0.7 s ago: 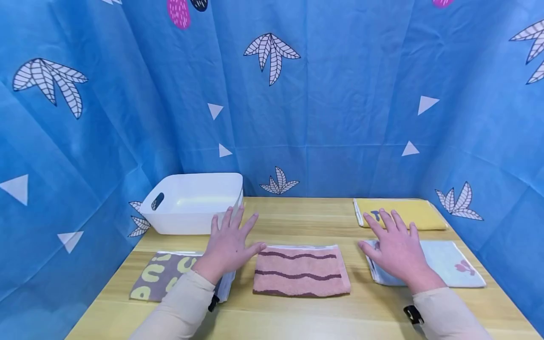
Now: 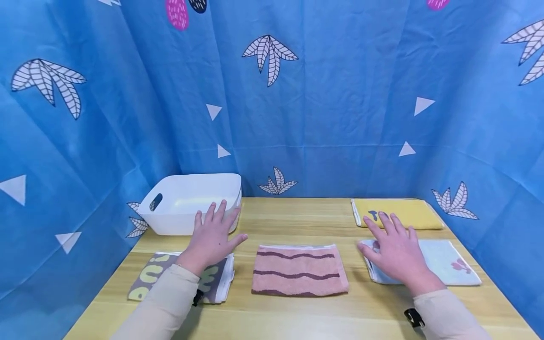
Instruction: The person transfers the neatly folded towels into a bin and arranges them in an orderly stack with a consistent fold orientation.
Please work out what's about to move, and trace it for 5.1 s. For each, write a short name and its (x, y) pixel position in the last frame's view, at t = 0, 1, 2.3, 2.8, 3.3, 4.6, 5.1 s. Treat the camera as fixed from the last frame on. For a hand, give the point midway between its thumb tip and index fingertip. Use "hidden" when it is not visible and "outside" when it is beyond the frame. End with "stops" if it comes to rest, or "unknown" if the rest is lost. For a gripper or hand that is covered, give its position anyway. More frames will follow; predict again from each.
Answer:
white plastic bin: (192, 203) (192, 203) (193, 203) (205, 205) (225, 206) (270, 207) (289, 205)

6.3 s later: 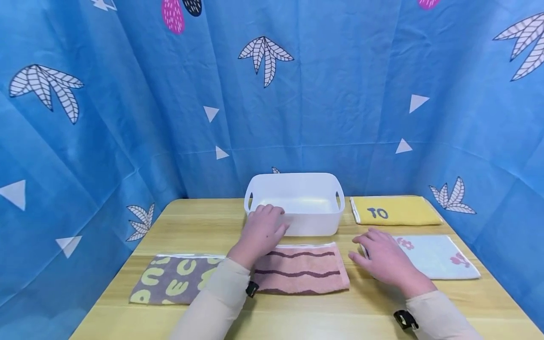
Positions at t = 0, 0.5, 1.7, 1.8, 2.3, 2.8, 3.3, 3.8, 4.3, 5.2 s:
pink towel with wavy stripes: (300, 269) (300, 269) (300, 270) (300, 270) (300, 267) (299, 256) (298, 245) (298, 234) (295, 214) (293, 193)
left hand: (283, 220) (258, 252) (253, 274) (253, 273) (252, 269) (255, 258) (250, 245) (253, 232) (250, 215) (254, 193)
right hand: (350, 247) (338, 258) (337, 271) (337, 271) (339, 264) (338, 255) (337, 242) (341, 231) (336, 213) (330, 191)

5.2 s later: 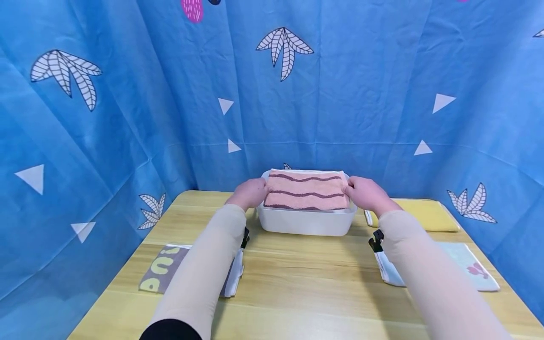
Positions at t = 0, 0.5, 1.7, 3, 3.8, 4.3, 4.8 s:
pink towel with wavy stripes: (306, 191) (305, 187) (302, 206) stops
gray towel with yellow-green letters: (174, 268) (174, 268) (174, 268) (174, 268) (174, 268) (197, 267) (194, 267)
left hand: (266, 189) (265, 187) (264, 190) (269, 192) (238, 218) (214, 254) (212, 261)

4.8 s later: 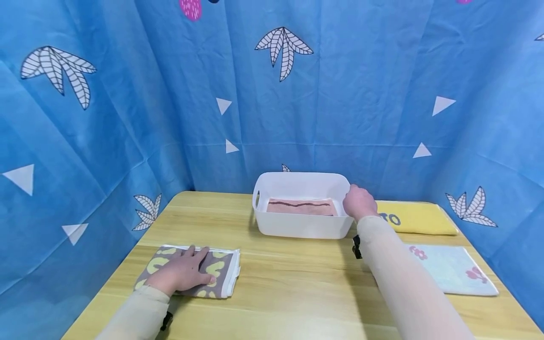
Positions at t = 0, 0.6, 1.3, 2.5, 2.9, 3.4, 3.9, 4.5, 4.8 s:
gray towel with yellow-green letters: (189, 272) (191, 267) (220, 266) (274, 271) (284, 272) (297, 273) stops
left hand: (208, 264) (210, 259) (238, 260) (291, 265) (301, 265) (312, 266) (304, 270) (282, 247) (271, 246)
right hand: (350, 194) (348, 194) (347, 193) (346, 194) (347, 194) (347, 194) (348, 191) (356, 208) (351, 231)

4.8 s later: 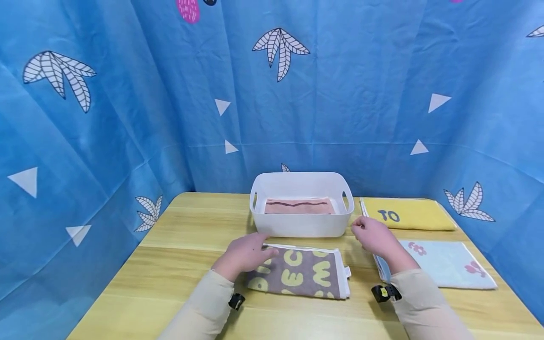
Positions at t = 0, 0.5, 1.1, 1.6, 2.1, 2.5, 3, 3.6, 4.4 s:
gray towel with yellow-green letters: (298, 271) (298, 271) (298, 272) (298, 272) (300, 269) (301, 261) (301, 250) (300, 240) (301, 225)
left hand: (271, 245) (257, 256) (254, 268) (253, 271) (255, 266) (257, 259) (255, 246) (252, 238) (254, 223)
right hand: (350, 228) (339, 254) (337, 270) (340, 269) (342, 262) (345, 253) (341, 239) (342, 230) (343, 216)

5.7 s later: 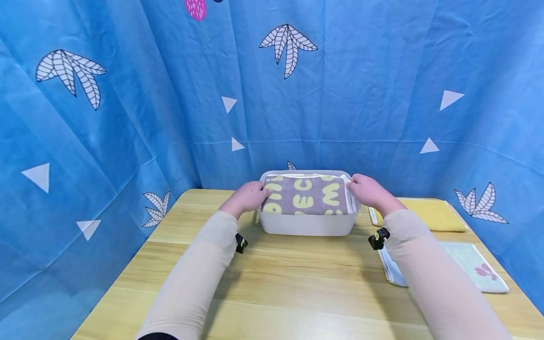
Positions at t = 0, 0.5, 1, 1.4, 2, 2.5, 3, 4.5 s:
gray towel with yellow-green letters: (307, 195) (306, 190) (306, 190) (303, 205) stops
right hand: (347, 187) (345, 182) (345, 182) (346, 184) (346, 184) (345, 185) (348, 186) (399, 239)

